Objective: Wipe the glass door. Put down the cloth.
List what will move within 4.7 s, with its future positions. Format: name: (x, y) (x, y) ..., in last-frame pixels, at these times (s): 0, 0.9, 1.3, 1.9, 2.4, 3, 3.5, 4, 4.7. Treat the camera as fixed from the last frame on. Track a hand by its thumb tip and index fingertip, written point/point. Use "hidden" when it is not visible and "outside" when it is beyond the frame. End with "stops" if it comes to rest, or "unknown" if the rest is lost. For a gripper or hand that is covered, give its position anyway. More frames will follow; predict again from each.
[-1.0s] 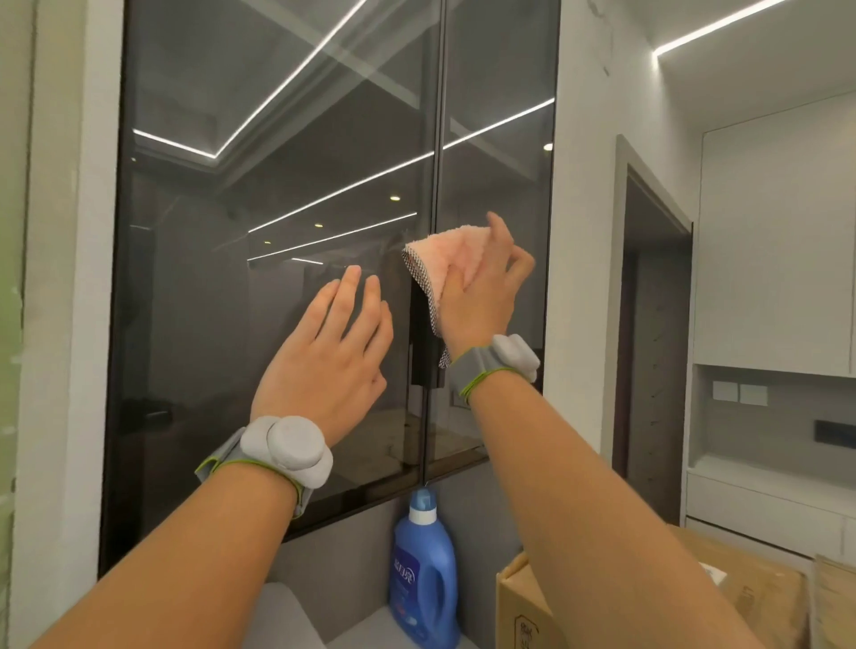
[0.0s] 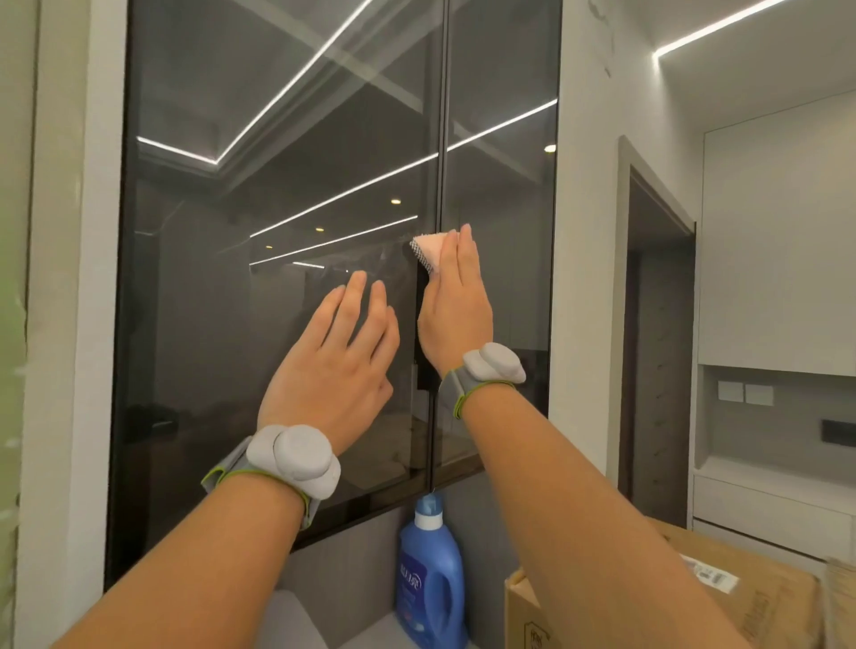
pink cleaning cloth: (432, 253) (448, 256) (450, 263) (436, 350) (428, 417) (461, 572) outside outside outside
left hand: (382, 359)/(379, 296) (388, 357)/(384, 293) (389, 358)/(385, 292) (391, 357)/(387, 294) (388, 365)/(388, 307) (451, 604)/(430, 623) outside outside outside
right hand: (434, 274)/(454, 233) (457, 242)/(453, 252) (464, 253)/(457, 234) (433, 387)/(451, 339) (456, 462)/(435, 406) (479, 609)/(475, 565) outside outside outside

